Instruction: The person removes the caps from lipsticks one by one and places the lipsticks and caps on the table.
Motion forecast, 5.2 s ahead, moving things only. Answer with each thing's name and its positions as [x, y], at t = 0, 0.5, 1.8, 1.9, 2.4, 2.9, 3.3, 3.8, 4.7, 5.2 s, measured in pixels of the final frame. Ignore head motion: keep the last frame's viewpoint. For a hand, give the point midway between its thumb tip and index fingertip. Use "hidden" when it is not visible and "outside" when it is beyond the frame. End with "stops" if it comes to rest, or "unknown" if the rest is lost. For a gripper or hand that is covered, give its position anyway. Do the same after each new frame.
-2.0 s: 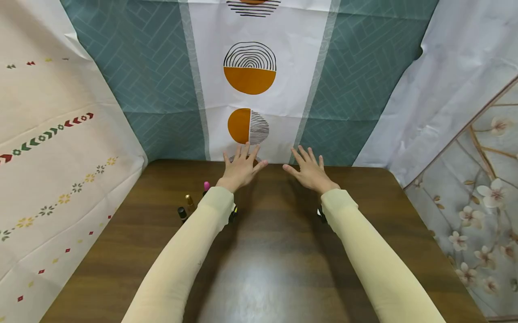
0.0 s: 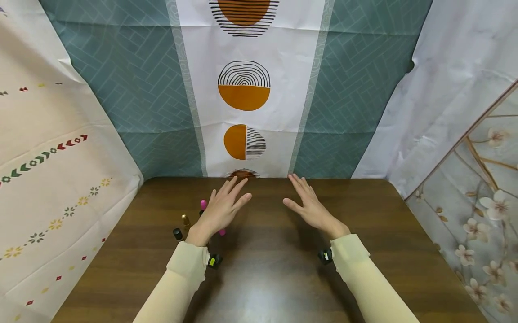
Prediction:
pink lipstick tube: [222, 232] [222, 232] [222, 232] [222, 232] [222, 232] [222, 231] [222, 230] [226, 228] [242, 228] [250, 224]
pink lipstick cap: hidden hidden hidden hidden hidden [222, 219] [221, 219] [222, 217] [235, 217] [244, 211]
right hand: [284, 188] [277, 195] [264, 207] [262, 209] [259, 214] [254, 215] [251, 219] [249, 219] stops

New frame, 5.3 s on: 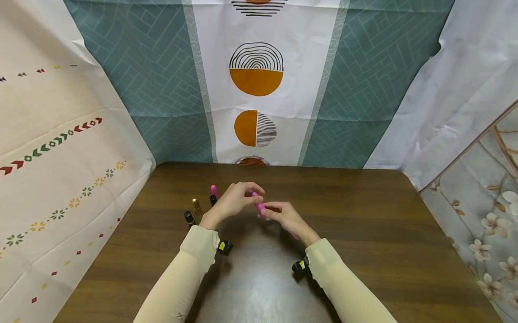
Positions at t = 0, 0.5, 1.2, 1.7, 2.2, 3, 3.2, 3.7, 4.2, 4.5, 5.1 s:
pink lipstick tube: [261, 210] [262, 210] [267, 206] [267, 205] [268, 205] [276, 203] [282, 199] [297, 195] [308, 194] [315, 194] [318, 197]
pink lipstick cap: [256, 196] [263, 194] [266, 193] [267, 191] [267, 191] [267, 183] [270, 183] [279, 187] [290, 189] [295, 191] [302, 200]
left hand: [261, 197] [266, 194] [270, 193] [271, 190] [271, 189] [268, 174] [272, 175] [283, 181] [294, 184] [300, 187] [305, 196]
right hand: [258, 210] [259, 209] [263, 206] [263, 204] [264, 205] [273, 207] [279, 202] [293, 197] [305, 197] [312, 197] [315, 201]

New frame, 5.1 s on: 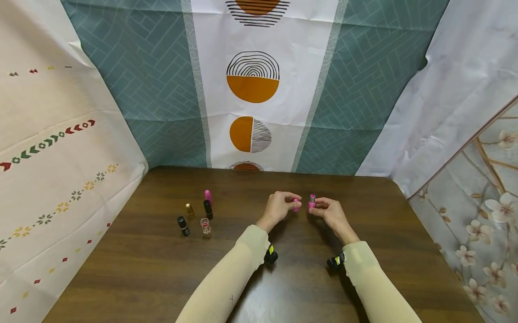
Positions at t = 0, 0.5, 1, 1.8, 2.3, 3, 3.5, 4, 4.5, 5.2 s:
left hand: [299, 201] [303, 206] [304, 204] [305, 203] [303, 195] [294, 191] [285, 189] [277, 188] [268, 187] [257, 188]
right hand: [308, 206] [308, 208] [308, 208] [308, 208] [312, 198] [306, 187] [294, 193] [290, 196] [284, 198] [277, 201]

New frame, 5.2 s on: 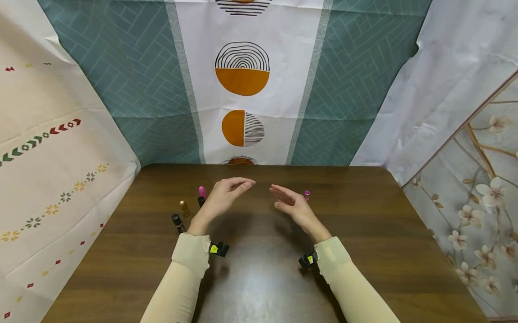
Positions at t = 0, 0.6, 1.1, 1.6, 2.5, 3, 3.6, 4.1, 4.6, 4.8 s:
rose-gold lipstick tube: [201, 227] [201, 227] [201, 227] [201, 227] hidden hidden [215, 230] [226, 226] [234, 226] [236, 228]
clear lipstick cap: [199, 219] [199, 219] [199, 219] [199, 219] hidden hidden [212, 222] [222, 218] [231, 220] [235, 221]
left hand: [251, 183] [234, 187] [219, 200] [213, 212] [208, 223] [206, 224] [215, 220] [223, 215] [233, 215] [238, 215]
right hand: [271, 195] [259, 202] [254, 205] [247, 210] [240, 216] [236, 219] [233, 219] [233, 221] [233, 224] [233, 227]

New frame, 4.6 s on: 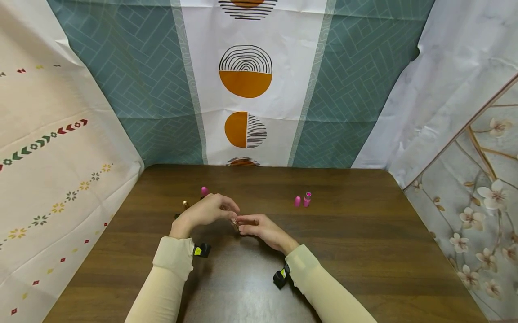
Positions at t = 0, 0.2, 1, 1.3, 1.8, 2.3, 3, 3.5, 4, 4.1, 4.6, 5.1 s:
rose-gold lipstick tube: [236, 226] [238, 228] [247, 215] [248, 214] [250, 212] [259, 209] [285, 199] [297, 198] [307, 195] [309, 195] [314, 198] [314, 202]
clear lipstick cap: [233, 220] [237, 221] [247, 206] [248, 205] [245, 193] [249, 191] [259, 189] [277, 197] [284, 201] [287, 202] [294, 207] [296, 211]
left hand: [235, 215] [240, 215] [250, 194] [251, 194] [246, 180] [250, 179] [261, 177] [280, 186] [287, 191] [289, 192] [298, 198] [302, 202]
right hand: [235, 224] [235, 227] [241, 215] [242, 214] [245, 218] [255, 213] [280, 204] [293, 202] [302, 200] [304, 200] [309, 203] [309, 208]

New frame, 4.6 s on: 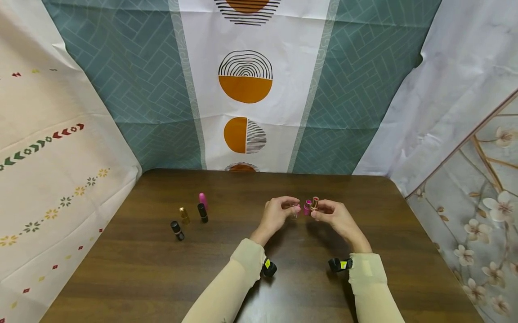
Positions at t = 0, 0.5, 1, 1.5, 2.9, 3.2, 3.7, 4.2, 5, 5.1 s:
left hand: [297, 205] [302, 210] [305, 214] [304, 215] [298, 208] [288, 204] [266, 194] [238, 185] [205, 195] [205, 197]
right hand: [309, 211] [310, 216] [307, 218] [306, 219] [314, 214] [316, 208] [299, 202] [269, 210] [246, 211] [245, 210]

